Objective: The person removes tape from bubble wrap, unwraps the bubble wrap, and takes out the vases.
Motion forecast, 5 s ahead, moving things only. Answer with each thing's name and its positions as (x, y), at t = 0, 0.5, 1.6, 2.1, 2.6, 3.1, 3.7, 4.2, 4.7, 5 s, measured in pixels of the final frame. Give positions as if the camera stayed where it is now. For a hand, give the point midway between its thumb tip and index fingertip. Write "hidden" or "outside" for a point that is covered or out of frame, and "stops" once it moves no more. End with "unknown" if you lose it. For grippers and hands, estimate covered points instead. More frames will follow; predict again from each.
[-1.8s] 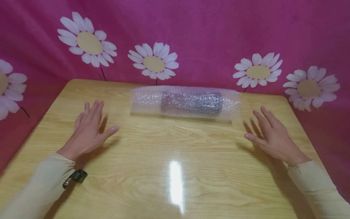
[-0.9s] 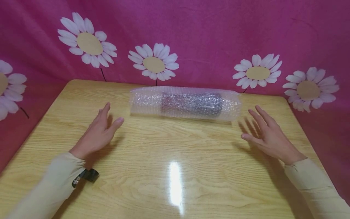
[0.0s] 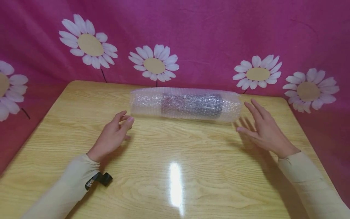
left hand: (134, 114) (141, 117) (151, 119) (155, 120) (161, 117) (164, 117) (168, 117) (176, 118) stops
right hand: (240, 116) (237, 111) (230, 104) (226, 102) (223, 99) (219, 97) (211, 96) (207, 96) (206, 96) (206, 99)

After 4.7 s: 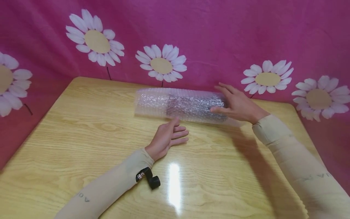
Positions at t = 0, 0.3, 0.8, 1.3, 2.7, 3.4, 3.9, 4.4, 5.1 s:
left hand: (183, 119) (182, 117) (180, 113) (179, 112) stops
right hand: (213, 99) (213, 102) (212, 104) (212, 104) (211, 104) (212, 104) (211, 105) (211, 106) (211, 108)

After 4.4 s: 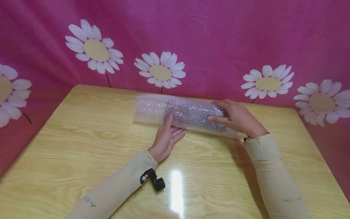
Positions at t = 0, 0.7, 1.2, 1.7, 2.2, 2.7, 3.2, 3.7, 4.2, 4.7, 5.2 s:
bubble-wrapped vase bundle: (189, 114) (187, 117) (187, 117) (187, 118) (188, 119) (188, 121) (188, 121) (188, 122) (189, 124) (190, 127) (190, 131)
right hand: (211, 112) (211, 114) (210, 116) (211, 119) (212, 122) (213, 126) (213, 127) (213, 129) (214, 131) (213, 137) (213, 142)

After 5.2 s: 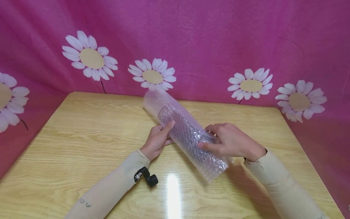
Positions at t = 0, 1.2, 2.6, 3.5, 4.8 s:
bubble-wrapped vase bundle: (182, 131) (186, 144) (187, 150) stops
left hand: (177, 122) (180, 131) (180, 135) (179, 138) (178, 140)
right hand: (203, 139) (203, 159) (196, 137) (192, 134) (192, 134)

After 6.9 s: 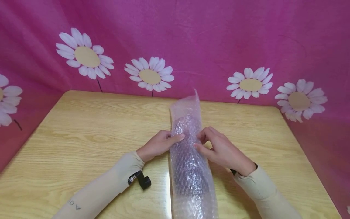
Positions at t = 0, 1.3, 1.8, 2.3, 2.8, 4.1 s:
left hand: (185, 139) (175, 129) (178, 124) (187, 128) (190, 129) (191, 130)
right hand: (197, 142) (198, 144) (198, 144) (199, 144) (199, 144) (195, 132)

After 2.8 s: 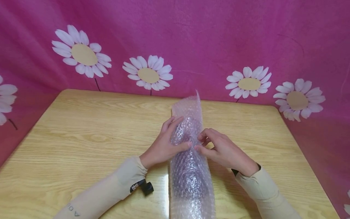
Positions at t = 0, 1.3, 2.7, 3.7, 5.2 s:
right hand: (198, 143) (194, 132) stops

